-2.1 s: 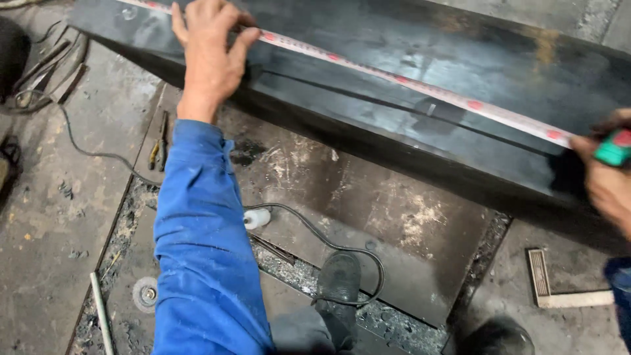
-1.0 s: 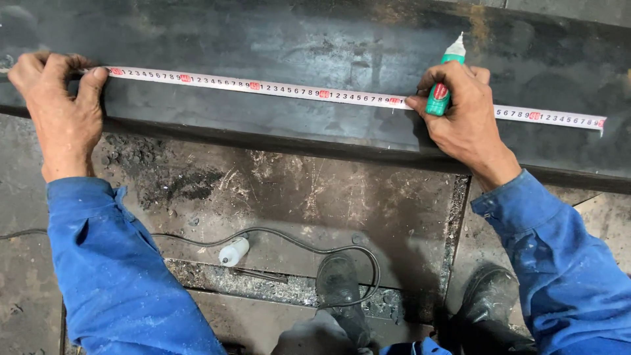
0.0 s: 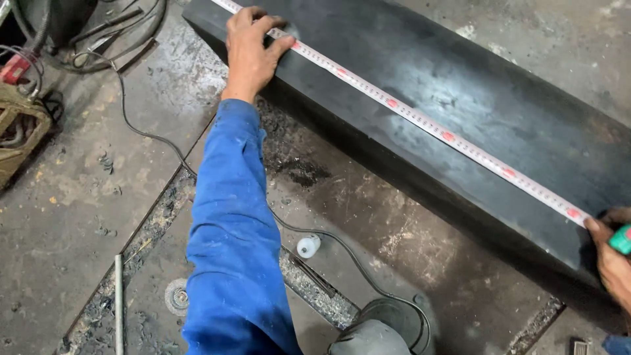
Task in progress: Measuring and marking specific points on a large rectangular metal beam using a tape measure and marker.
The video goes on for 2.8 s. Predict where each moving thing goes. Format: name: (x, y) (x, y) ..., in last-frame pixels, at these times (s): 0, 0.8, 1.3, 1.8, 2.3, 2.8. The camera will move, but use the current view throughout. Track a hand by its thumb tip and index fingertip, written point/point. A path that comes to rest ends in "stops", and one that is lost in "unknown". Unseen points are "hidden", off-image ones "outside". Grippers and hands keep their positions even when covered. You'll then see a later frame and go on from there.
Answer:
white measuring tape strip with red marks: (478, 155) (480, 163) (486, 163) (488, 163) (474, 156) (466, 146)
green paint marker with white tip: (622, 239) (627, 258) outside outside (623, 223) (625, 209)
left hand: (291, 42)/(282, 22) (313, 54)/(295, 24) (318, 50)/(296, 26) (311, 49)/(291, 19) (368, 84)/(364, 64) (488, 216)/(506, 191)
right hand: (593, 225)/(603, 231) (599, 240)/(604, 248) unknown

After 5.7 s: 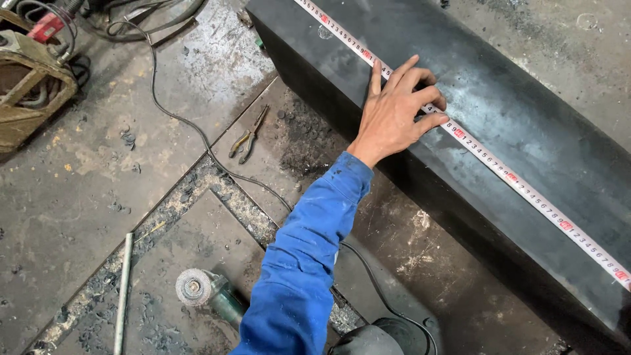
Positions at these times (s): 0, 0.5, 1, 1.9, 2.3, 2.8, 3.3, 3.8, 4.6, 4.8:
white measuring tape strip with red marks: (513, 179) (513, 178) (504, 173) (543, 205) (542, 205) (542, 199) (546, 193) (548, 197) (553, 202) (544, 199)
green paint marker with white tip: hidden hidden outside (490, 154) (491, 154) (491, 153) (491, 154) (498, 155) (509, 150) (506, 143)
left hand: (446, 123)/(438, 113) (447, 120)/(439, 107) (438, 122)/(429, 107) (440, 128)/(431, 115) (443, 127)/(433, 114) (443, 124)/(433, 113) (444, 121)/(434, 112) (444, 119)/(434, 109) (444, 114)/(434, 99) (444, 115)/(436, 99)

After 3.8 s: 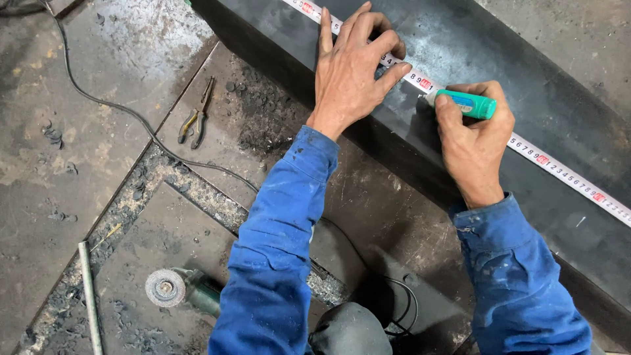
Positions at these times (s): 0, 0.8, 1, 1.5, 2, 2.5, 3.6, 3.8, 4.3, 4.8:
white measuring tape strip with red marks: (516, 143) (520, 148) (513, 146) (477, 121) (450, 105) (483, 120) (486, 120) (484, 120) (482, 124) (484, 125)
green paint marker with white tip: (465, 104) (476, 97) (474, 90) (409, 4) (492, 103) (548, 131) (551, 127) (550, 128) stops
left hand: (408, 69)/(396, 58) (407, 62)/(396, 45) (407, 64)/(397, 46) (397, 72)/(394, 50) (407, 69)/(394, 51) (407, 66)/(397, 39) (414, 65)/(383, 41) (412, 65)/(382, 42) (412, 70)/(382, 49) (411, 71)/(381, 51)
right hand: (441, 97)/(451, 99) (453, 89)/(464, 91) (449, 76)/(463, 78) (381, 4)/outside (457, 87)/(474, 70) (513, 141)/(528, 133) (511, 137)/(528, 125) (511, 139)/(526, 125) (509, 141)/(527, 132) (509, 141)/(527, 132)

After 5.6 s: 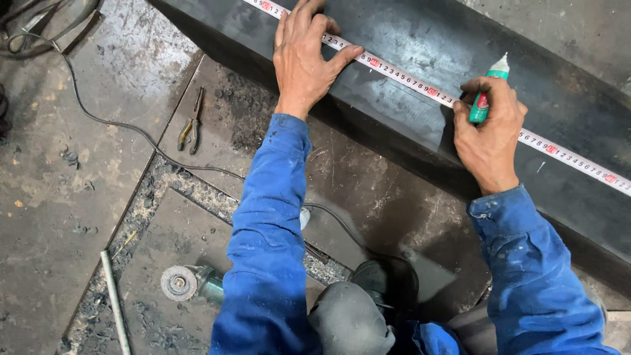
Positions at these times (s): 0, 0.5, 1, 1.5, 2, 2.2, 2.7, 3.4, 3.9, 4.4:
white measuring tape strip with red marks: (432, 92) (429, 87) (445, 80) (453, 74) (434, 88) (434, 89) (438, 90) (430, 86) (437, 87) (437, 83)
green paint marker with white tip: (489, 91) (487, 86) (513, 80) (514, 83) (510, 93) (510, 92) (504, 89) (495, 84) (503, 86) (503, 83)
left hand: (360, 49)/(332, 35) (353, 34)/(331, 9) (310, 8)/(307, 19) (314, 10)/outside (335, 12)/(318, 13) (329, 12)/(313, 6) (334, 25)/(320, 15) (334, 27)/(321, 17) (343, 24)/(330, 12) (342, 22)/(329, 9)
right hand: (460, 108)/(471, 94) (460, 101)/(470, 87) (480, 94)/(495, 80) (480, 99)/(495, 84) (480, 105)/(494, 94) (482, 108)/(493, 98) (472, 99)/(485, 86) (463, 98)/(478, 85) (473, 100)/(487, 94) (473, 96)/(487, 92)

